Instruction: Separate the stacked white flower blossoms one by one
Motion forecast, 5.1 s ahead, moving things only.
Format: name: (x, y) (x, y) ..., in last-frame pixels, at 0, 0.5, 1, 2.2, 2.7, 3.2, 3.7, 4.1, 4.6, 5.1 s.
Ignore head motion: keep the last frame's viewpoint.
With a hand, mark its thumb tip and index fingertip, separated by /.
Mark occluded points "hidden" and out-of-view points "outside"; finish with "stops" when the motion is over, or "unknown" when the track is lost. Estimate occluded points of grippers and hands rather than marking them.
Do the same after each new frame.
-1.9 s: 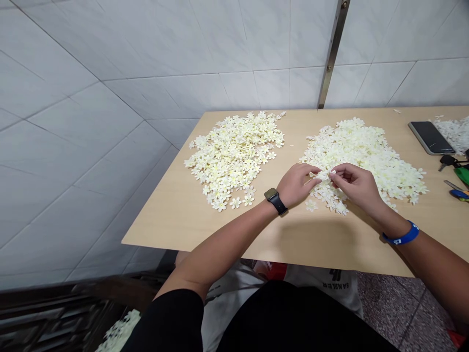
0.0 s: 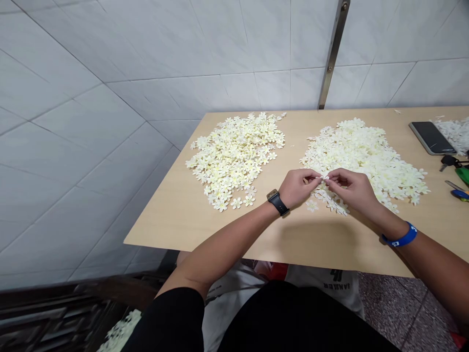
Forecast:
small stack of white blossoms: (324, 178) (324, 180) (317, 170) (325, 179) (323, 176) (312, 173) (324, 177) (325, 178) (317, 173) (320, 178)
left hand: (321, 179)/(323, 182) (326, 179)/(315, 184) (316, 172)/(317, 173) (323, 179)/(321, 184) (322, 177)/(316, 180) (311, 176)/(314, 170) (324, 178)/(324, 183) (325, 177)/(316, 182) (316, 176)/(317, 174) (318, 177)/(315, 181)
right hand: (326, 182)/(328, 183) (324, 182)/(325, 182) (333, 174)/(334, 175) (325, 182)/(326, 183) (336, 173)/(337, 175) (334, 175)/(334, 175) (328, 181)/(327, 183) (327, 182)/(327, 182) (335, 176)/(332, 176) (334, 174)/(336, 179)

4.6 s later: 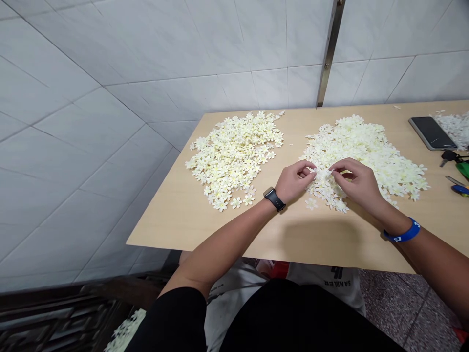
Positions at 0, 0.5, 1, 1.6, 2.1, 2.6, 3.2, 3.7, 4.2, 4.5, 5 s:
small stack of white blossoms: hidden hidden hidden (280, 150) (326, 181) (328, 183) (328, 181) (330, 181) (322, 179) (324, 177) (328, 182)
left hand: (315, 174)/(316, 173) (316, 175)/(315, 179) (271, 159)/(274, 159) (282, 152)/(282, 150) (323, 180)/(330, 179) (326, 183)/(328, 185) (329, 179)/(324, 183) (330, 180)/(327, 183) (319, 179)/(320, 177) (323, 177)/(319, 177) (329, 182)/(322, 183)
right hand: (334, 173)/(331, 174) (332, 172)/(335, 177) (336, 170)/(331, 171) (338, 169)/(333, 169) (327, 183)/(324, 182) (325, 188)/(321, 197) (326, 187)/(320, 197) (328, 186)/(317, 192) (321, 188)/(319, 186) (326, 182)/(321, 181) (325, 189)/(327, 192)

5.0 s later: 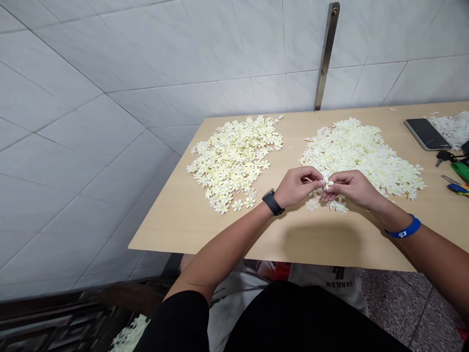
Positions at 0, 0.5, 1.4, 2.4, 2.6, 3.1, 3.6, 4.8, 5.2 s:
right hand: (324, 189)/(326, 193) (328, 183)/(322, 190) (324, 184)/(323, 185) (321, 184)/(326, 184) (321, 184)/(326, 184) (328, 182)/(323, 181) (323, 183)/(323, 183) (322, 182)/(327, 185) (326, 185)/(329, 191)

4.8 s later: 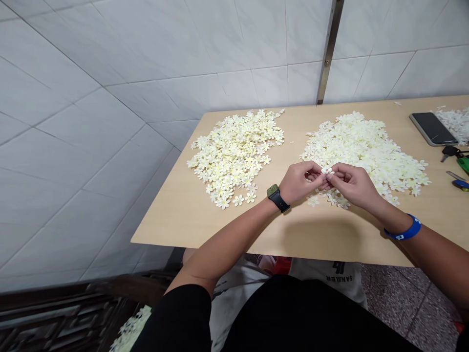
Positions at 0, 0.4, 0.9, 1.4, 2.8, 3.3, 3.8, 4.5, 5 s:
left hand: (325, 176)/(320, 178) (327, 182)/(321, 181) (327, 175)/(324, 176) (333, 179)/(322, 174) (328, 176)/(323, 171) (334, 180)/(321, 177) (331, 175)/(320, 177) (328, 175)/(322, 176) (321, 176)/(314, 182)
right hand: (324, 178)/(328, 180) (328, 180)/(331, 187) (329, 175)/(327, 177) (323, 176)/(331, 178) (327, 170)/(329, 168) (328, 172)/(331, 176) (323, 174)/(330, 175) (323, 175)/(332, 171) (322, 175)/(328, 178)

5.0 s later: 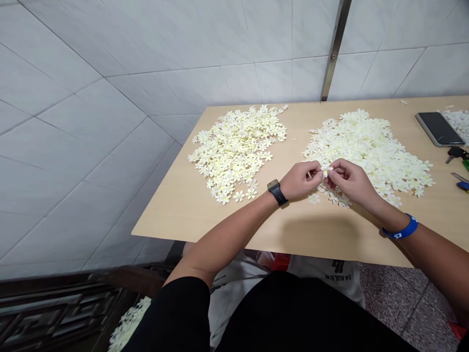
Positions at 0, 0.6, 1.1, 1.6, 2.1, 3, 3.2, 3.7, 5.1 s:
left hand: (323, 174)/(316, 180) (330, 176)/(313, 185) (329, 177)/(314, 185) (328, 177)/(315, 185) (329, 177)/(315, 185) (330, 172)/(327, 169) (328, 171)/(327, 167) (326, 172)/(326, 173) (321, 167)/(319, 172)
right hand: (324, 173)/(330, 177) (331, 175)/(338, 185) (328, 175)/(343, 184) (329, 175)/(343, 184) (329, 176)/(346, 185) (333, 169)/(339, 182) (333, 171)/(333, 177) (336, 170)/(328, 169) (338, 167)/(332, 169)

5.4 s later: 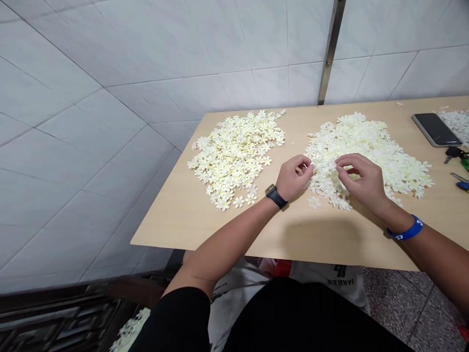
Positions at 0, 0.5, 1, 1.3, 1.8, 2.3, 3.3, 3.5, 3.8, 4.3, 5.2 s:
small stack of white blossoms: (310, 167) (309, 171) (325, 174) (326, 174) (310, 167) (318, 173) (311, 170) (312, 171) (316, 176) stops
left hand: (313, 167)/(311, 170) (310, 173)/(307, 165) (329, 172)/(322, 177) (329, 173)/(322, 179) (319, 166)/(320, 163) (326, 170)/(329, 170) (321, 162)/(321, 163) (321, 163)/(321, 163) (325, 167)/(325, 168) stops
right hand: (340, 168)/(336, 171) (337, 170)/(335, 173) (327, 178)/(327, 176) (326, 178)/(327, 182) (336, 169)/(329, 165) (327, 176)/(325, 178) (334, 169)/(329, 171) (332, 171)/(330, 174) (322, 180)/(318, 181) stops

